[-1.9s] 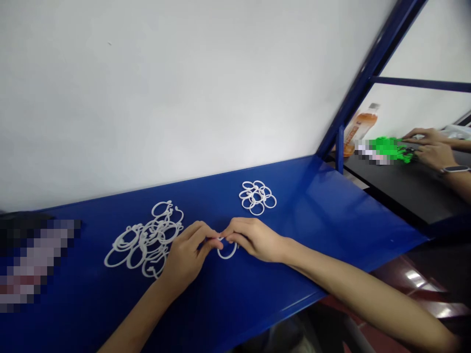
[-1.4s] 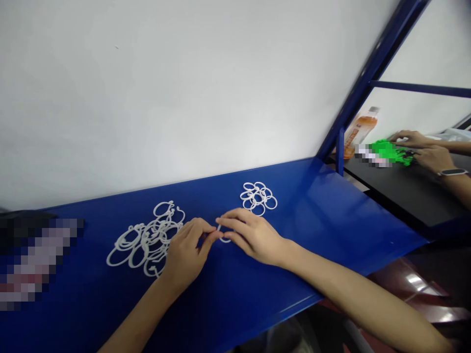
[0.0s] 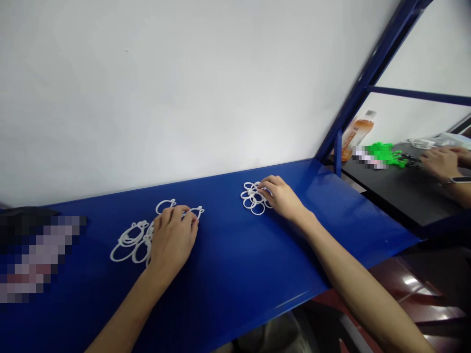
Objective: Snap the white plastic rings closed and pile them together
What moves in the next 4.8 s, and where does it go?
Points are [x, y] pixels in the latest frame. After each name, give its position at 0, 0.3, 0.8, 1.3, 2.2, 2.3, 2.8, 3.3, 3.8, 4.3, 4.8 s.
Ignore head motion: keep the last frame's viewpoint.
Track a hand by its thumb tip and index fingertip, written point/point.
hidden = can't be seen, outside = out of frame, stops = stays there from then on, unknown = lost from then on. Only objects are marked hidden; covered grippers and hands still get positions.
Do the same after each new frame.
white plastic ring: [193, 216] [222, 221] [229, 229] [237, 243] [235, 248] [234, 250] [230, 236] [254, 189] hidden hidden hidden
white plastic ring: hidden hidden hidden hidden hidden hidden hidden hidden [200, 213] [228, 235] [225, 230]
left hand: [197, 219]/[195, 221] [221, 231]/[222, 233] [220, 232]/[229, 223] [228, 233]/[225, 237] [222, 232]/[224, 242] [223, 233]/[225, 241] [220, 227]/[221, 230] [190, 216]/[182, 208] [206, 218]/[207, 218] [222, 230]/[223, 226] [217, 222]/[212, 229]
right hand: [259, 190]/[257, 190] [231, 226]/[231, 221] [232, 233]/[232, 233] [231, 235]/[226, 243] [232, 238]/[227, 242] [231, 241]/[228, 244] [230, 229]/[228, 228] [251, 181]/[251, 184] [236, 209]/[232, 205] [229, 226]/[223, 227] [223, 236]/[223, 223]

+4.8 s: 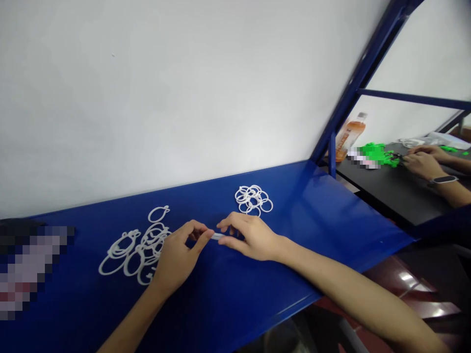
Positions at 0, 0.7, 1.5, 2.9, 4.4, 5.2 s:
white plastic ring: [220, 236] [219, 251] [222, 258] [243, 186] stops
white plastic ring: [157, 214] [157, 214] [157, 214] [162, 215] [222, 241] [220, 252]
left hand: [211, 229]/[207, 236] [212, 236]/[211, 237] [213, 239]/[212, 249] [175, 221]/[173, 219] [217, 233]/[214, 235] [217, 239]/[216, 234]
right hand: [218, 243]/[218, 229] [220, 244]/[218, 245] [221, 249]/[221, 251] [248, 183]/[245, 184] [224, 233]/[219, 225] [223, 246]/[217, 246]

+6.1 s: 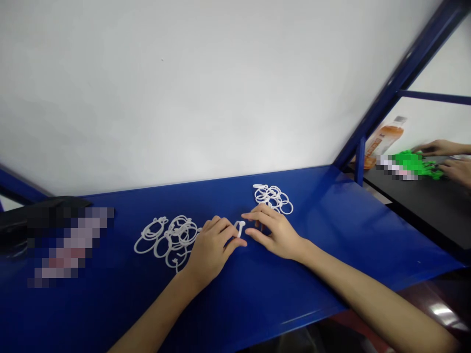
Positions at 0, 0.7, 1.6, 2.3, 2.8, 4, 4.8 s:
white plastic ring: [240, 229] [272, 183] hidden hidden hidden hidden hidden
white plastic ring: hidden hidden [228, 219] [239, 230] [251, 242] [246, 250] [279, 181]
left hand: [244, 236]/[238, 243] [203, 223]/[196, 219] [231, 231]/[240, 224] [239, 234]/[240, 226] [243, 232]/[241, 227] [237, 236]/[235, 237] [200, 215]/[193, 209]
right hand: [247, 232]/[241, 219] [281, 183]/[280, 184] [279, 184]/[277, 185] [246, 232]/[242, 228] [244, 233]/[243, 234] [245, 242]/[243, 245] [279, 186]/[278, 187]

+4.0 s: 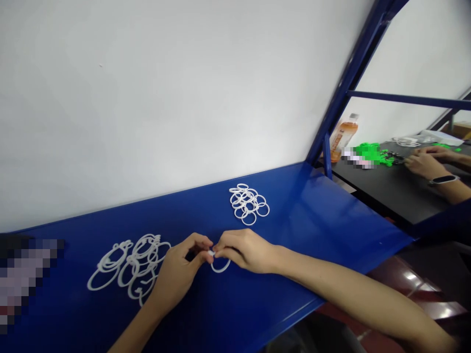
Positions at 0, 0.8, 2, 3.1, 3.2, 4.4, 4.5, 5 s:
white plastic ring: [220, 262] [253, 183] hidden hidden hidden hidden hidden hidden
white plastic ring: hidden hidden hidden [224, 247] [226, 248] [217, 244] [216, 245] [212, 260]
white plastic ring: hidden hidden hidden [218, 241] [217, 239] [212, 248] [210, 247] [204, 246]
left hand: [211, 248]/[210, 249] [170, 232]/[163, 225] [158, 238]/[165, 229] [214, 248]/[210, 248] [213, 245]/[208, 246] [207, 243]/[206, 246] [204, 241]/[205, 242] [200, 238]/[202, 234]
right hand: [217, 254]/[216, 258] [255, 188]/[253, 189] [259, 187]/[257, 187] [222, 240]/[218, 237] [220, 243]/[217, 231] [224, 251]/[222, 256] [224, 254]/[219, 257] [220, 279]/[221, 268]

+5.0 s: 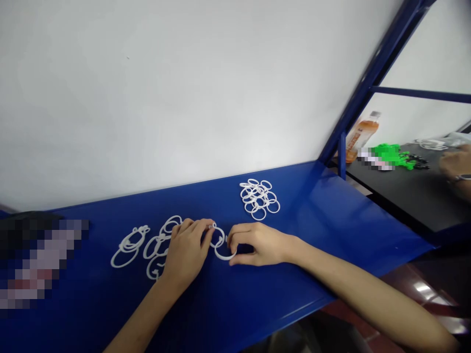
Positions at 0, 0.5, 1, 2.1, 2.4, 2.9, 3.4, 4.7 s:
white plastic ring: [224, 250] [225, 237] [227, 231] [237, 253] [233, 229] [275, 188] [275, 188] hidden
white plastic ring: [216, 236] [211, 238] [205, 241] [205, 241] [205, 241] [205, 241] [206, 239] [235, 258]
left hand: [212, 228]/[214, 225] [211, 229]/[221, 217] [215, 227]/[212, 227] [221, 241]/[225, 252] [222, 235]/[223, 239] [197, 229]/[204, 225] [201, 232]/[201, 229] [223, 244]/[221, 255]
right hand: [232, 268]/[233, 258] [232, 251]/[229, 249] [233, 241]/[225, 220] [232, 245]/[229, 248] [233, 227]/[229, 220] [275, 182]/[272, 181] [274, 184]/[271, 182] [234, 249]/[234, 252]

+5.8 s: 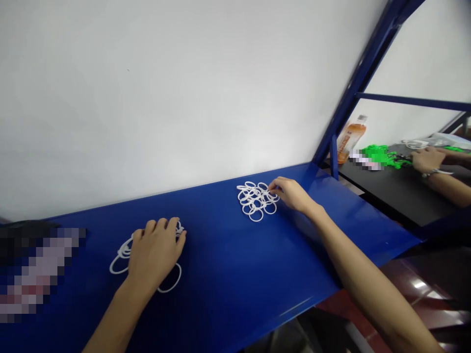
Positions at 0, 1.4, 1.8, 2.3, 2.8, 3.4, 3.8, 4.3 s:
white plastic ring: hidden [228, 234] [231, 232] [234, 235] [235, 240] [228, 239] [234, 243] [233, 260]
white plastic ring: hidden [222, 232] [229, 248] [226, 251] [209, 236] stops
left hand: [183, 229]/[178, 221] [220, 241]/[227, 236] [220, 239]/[224, 232] [222, 240]/[227, 234] [214, 236]/[220, 222] [218, 235]/[222, 234] [225, 241]/[226, 238] [219, 243]/[225, 253]
right hand: [273, 190]/[268, 191] [235, 232]/[228, 233] [234, 230]/[229, 227] [235, 229]/[230, 227] [235, 232]/[230, 230] [233, 237]/[224, 227] [232, 238]/[229, 233] [230, 253]/[229, 255]

